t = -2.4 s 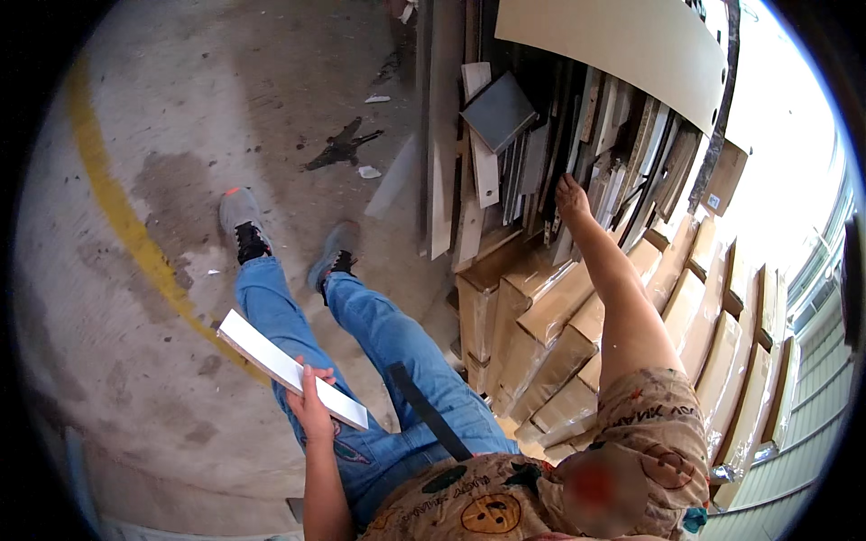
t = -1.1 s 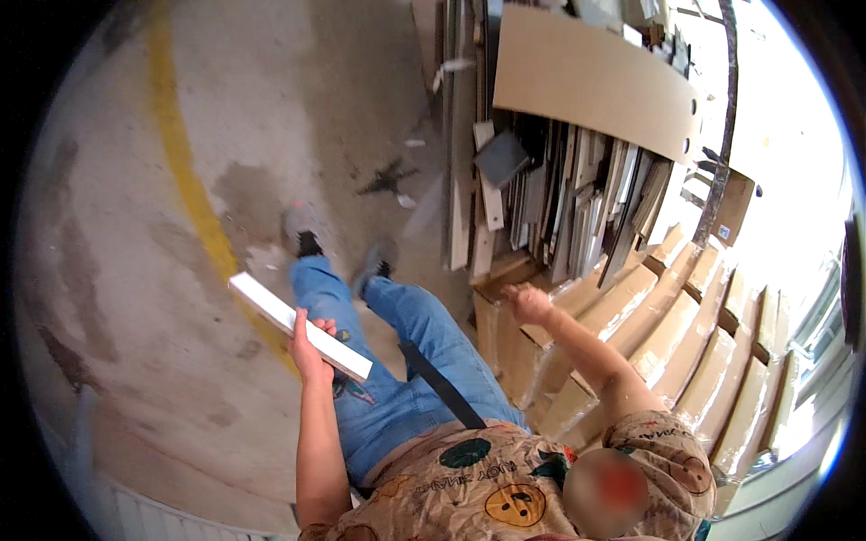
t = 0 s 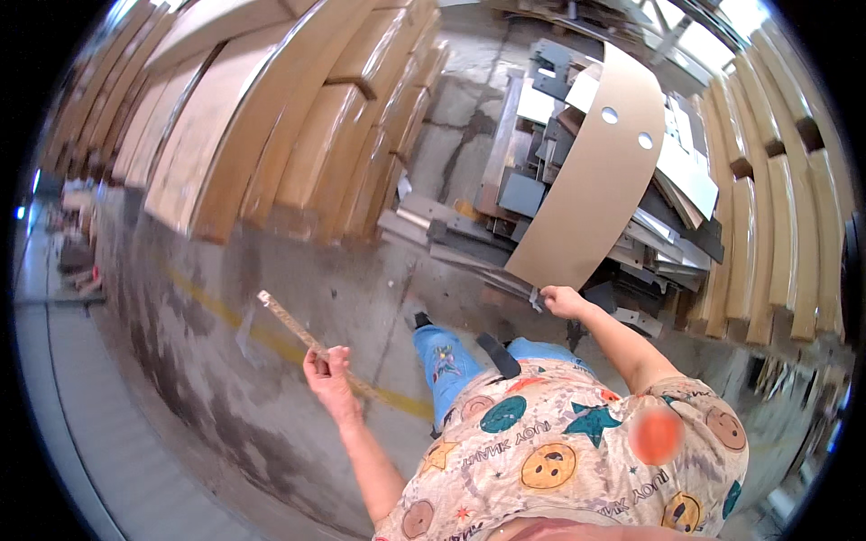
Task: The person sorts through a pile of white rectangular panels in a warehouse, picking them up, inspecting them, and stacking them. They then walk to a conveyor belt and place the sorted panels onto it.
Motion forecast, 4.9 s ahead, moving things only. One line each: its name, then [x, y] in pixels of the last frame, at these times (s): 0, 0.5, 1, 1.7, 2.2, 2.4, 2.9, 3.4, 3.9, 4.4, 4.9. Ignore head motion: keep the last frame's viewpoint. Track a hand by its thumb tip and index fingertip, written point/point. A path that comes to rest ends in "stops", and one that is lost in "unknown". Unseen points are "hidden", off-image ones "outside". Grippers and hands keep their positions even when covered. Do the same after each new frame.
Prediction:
narrow white board with a drilled hole: [317, 346] [217, 162] [221, 170] [341, 28] [400, 1] outside outside outside outside outside outside
large thin tan sheet with two holes: [601, 176] [601, 176] [601, 176] [601, 176] [601, 176] [601, 176] [635, 141] [618, 123] [572, 46] outside outside
left hand: [333, 349]/[324, 345] [222, 164]/[217, 171] [225, 168]/[221, 179] [346, 38]/[337, 29] [401, 8]/[391, 6] outside outside outside outside outside outside
right hand: [549, 301]/[542, 294] [529, 315]/[534, 312] [522, 339]/[527, 341] [616, 98]/[633, 98] [600, 67]/[603, 75] [605, 71]/[590, 79] [618, 109]/[614, 110] [614, 97]/[612, 106] outside/[569, 11] outside outside

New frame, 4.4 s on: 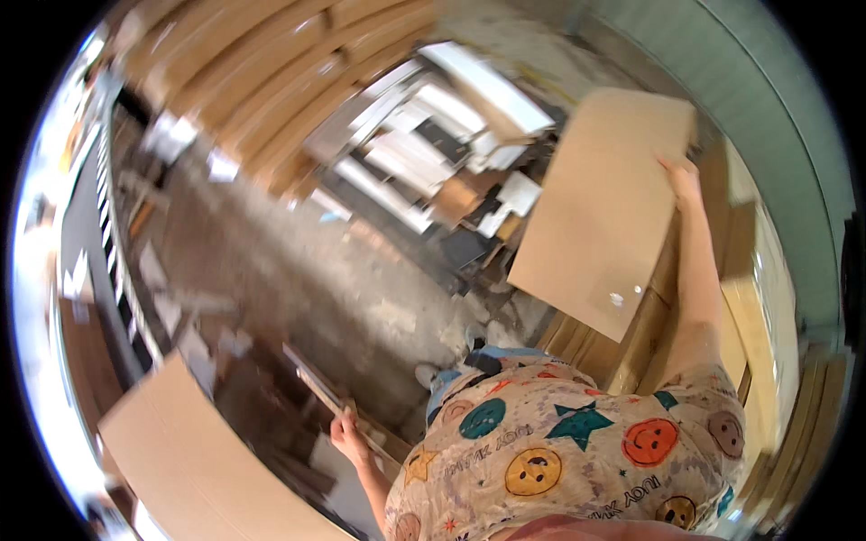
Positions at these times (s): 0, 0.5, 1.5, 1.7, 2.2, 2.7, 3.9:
narrow white board with a drilled hole: [338, 403] [376, 353] [353, 399] [341, 405] [323, 408] [306, 313] [298, 296]
large thin tan sheet with two holes: [606, 210] [708, 230] [718, 343] [722, 309] hidden hidden hidden
left hand: [346, 411]/[354, 418] [380, 338]/[378, 347] [357, 390]/[358, 398] [344, 397]/[346, 406] [321, 400]/[331, 418] [308, 308]/[311, 315] [296, 290]/[305, 296]
right hand: [658, 152]/[656, 150] [769, 228]/[762, 217] [758, 252]/[772, 248] [637, 168]/[643, 151] [379, 190]/[373, 170] [365, 176]/[358, 160] [391, 163]/[381, 153]

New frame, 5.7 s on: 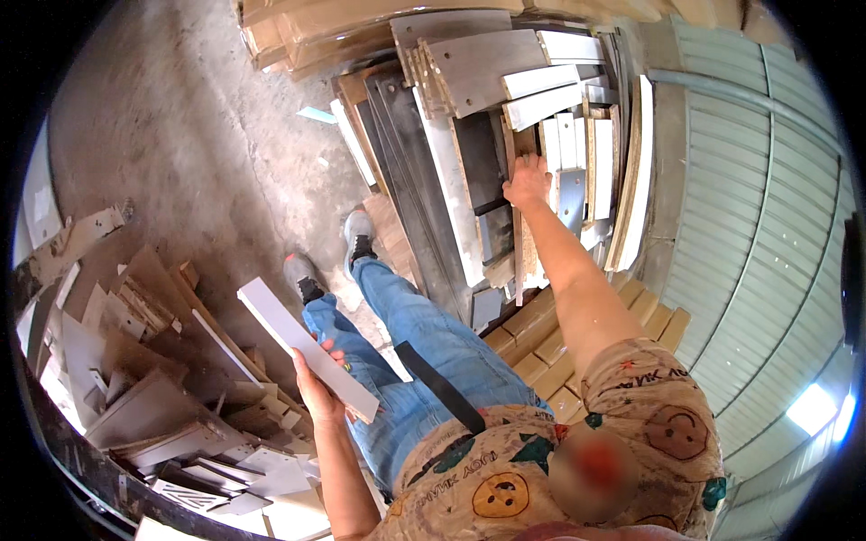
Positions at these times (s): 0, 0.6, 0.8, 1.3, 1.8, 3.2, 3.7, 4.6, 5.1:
narrow white board with a drilled hole: [309, 350] [318, 324] [344, 303] [358, 275] [360, 275] [339, 320] [320, 368] [318, 370] [311, 370]
flat white rectangular panel: [544, 105] [537, 104] [533, 107] [519, 106] [532, 109] stops
left hand: [291, 350]/[314, 334] [300, 319]/[323, 315] [330, 293]/[350, 294] [345, 265]/[361, 272] [350, 261]/[363, 267] [329, 311]/[345, 312] [304, 363]/[327, 354] [304, 371]/[325, 357] [296, 367]/[318, 357]
right hand: [509, 185]/[522, 165] [551, 98]/[565, 100] [540, 83]/[558, 88] [549, 78]/[559, 73] [561, 117]/[562, 114] [441, 93]/[445, 61] [422, 85]/[416, 48] [451, 112]/[438, 83] [506, 270]/[513, 259]

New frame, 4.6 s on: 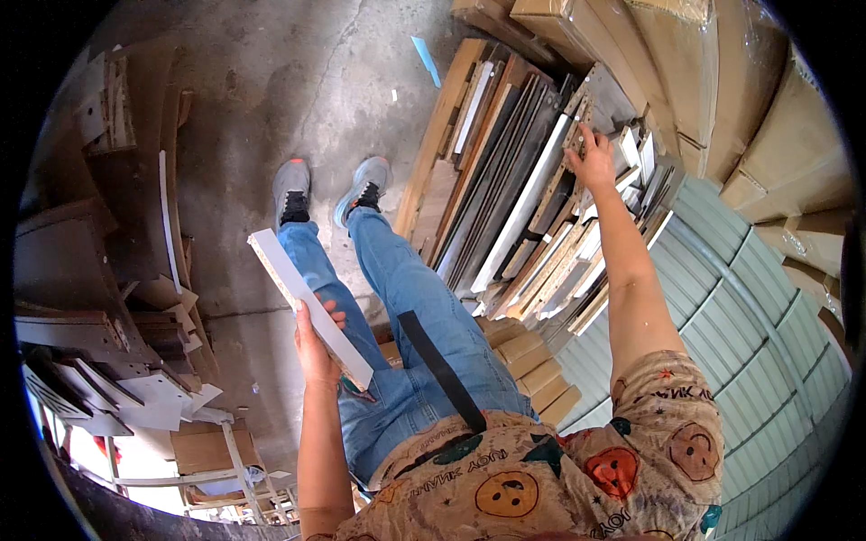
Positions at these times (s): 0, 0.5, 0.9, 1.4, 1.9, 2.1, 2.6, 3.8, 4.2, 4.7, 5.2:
narrow white board with a drilled hole: [310, 310] [313, 308] [314, 333] [383, 391] [438, 408] [433, 398] [349, 390] [287, 407] [295, 407] [250, 359] [215, 329]
left hand: [297, 304]/[320, 296] [304, 297]/[322, 294] [308, 316]/[320, 313] [394, 383]/[384, 377] [470, 409]/[439, 386] [466, 400]/[430, 377] [345, 406]/[331, 396] [300, 420]/[270, 403] [310, 419]/[279, 402] [266, 381]/[227, 358] [240, 351]/[204, 334]
right hand: [570, 151]/[580, 126] [515, 293]/[520, 286] [446, 346]/[444, 339] [407, 382]/[405, 378] [382, 391]/[378, 387] [373, 391]/[370, 385] [386, 392]/[382, 390] [396, 387]/[394, 383] [412, 381]/[410, 377] [427, 355]/[426, 350] [475, 320]/[472, 317]

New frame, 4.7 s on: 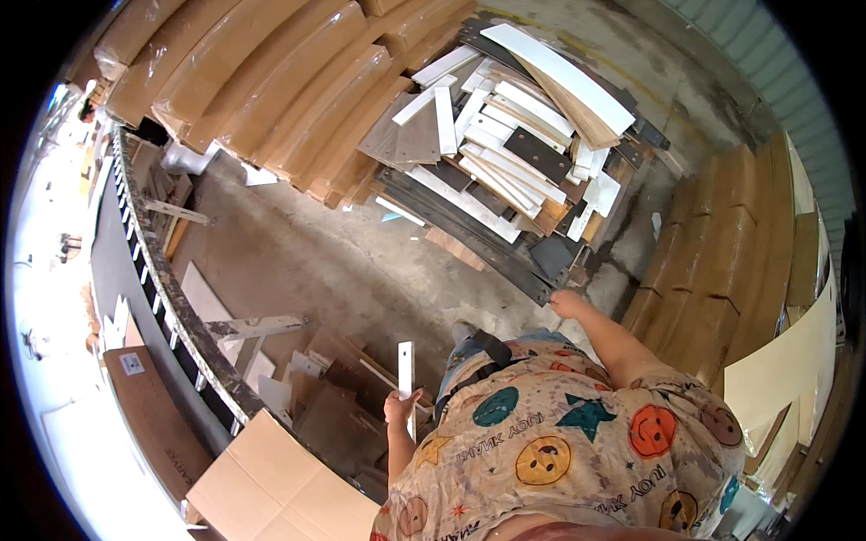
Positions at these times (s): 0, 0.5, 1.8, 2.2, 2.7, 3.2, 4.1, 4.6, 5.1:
narrow white board with a drilled hole: [407, 388] [385, 385] [326, 340] [354, 372] [339, 365] [357, 358] [383, 373] [370, 369] [370, 380]
left hand: [419, 394]/[402, 397] [399, 387]/[387, 392] [335, 347]/[321, 350] [361, 375]/[353, 381] [349, 368]/[342, 374] [364, 364]/[356, 368] [386, 367]/[387, 380] [372, 363]/[375, 373] [377, 377]/[366, 384]
right hand: [549, 307]/[553, 304] [522, 256]/[528, 255] [503, 279]/[511, 281] [429, 248]/[433, 242] [448, 268]/[453, 261] [450, 280]/[456, 271] [466, 326]/[477, 320] [457, 323]/[465, 317] [488, 336]/[493, 333]

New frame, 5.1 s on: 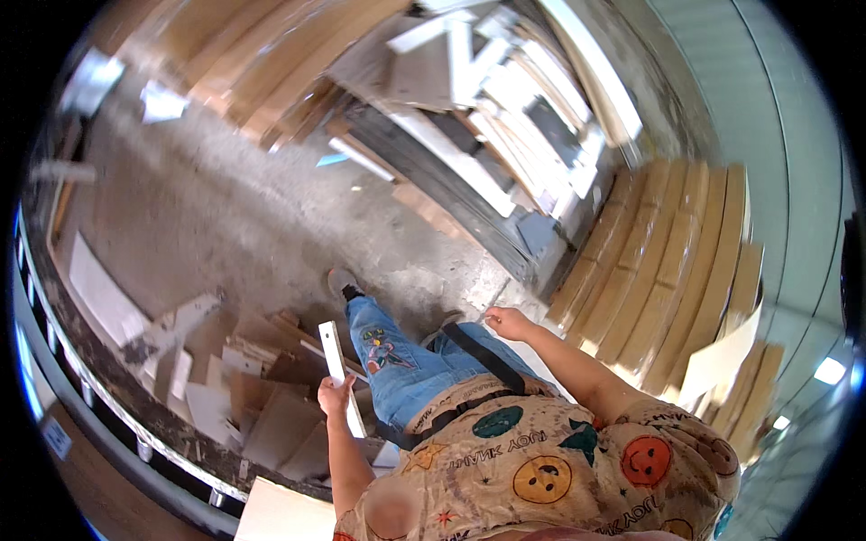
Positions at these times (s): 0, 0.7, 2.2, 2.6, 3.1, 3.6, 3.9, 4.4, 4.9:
narrow white board with a drilled hole: [341, 379] [458, 323] [651, 180] [635, 165] [642, 158] [647, 125] [640, 112] [633, 66] [630, 50]
left hand: [351, 375]/[336, 384] [470, 336]/[449, 322] [657, 191]/[648, 178] [642, 180]/[632, 165] [650, 173]/[640, 162] [654, 138]/[645, 128] [648, 124]/[637, 114] [645, 76]/[631, 72] [643, 58]/[631, 57]
right hand: [487, 321]/[486, 315] [569, 343]/[569, 344] [638, 244]/[634, 243] [657, 218]/[651, 218] [671, 174]/[669, 174] [660, 180]/[658, 182] [670, 162]/[666, 163] [680, 106]/[677, 107] [680, 97]/[679, 100]

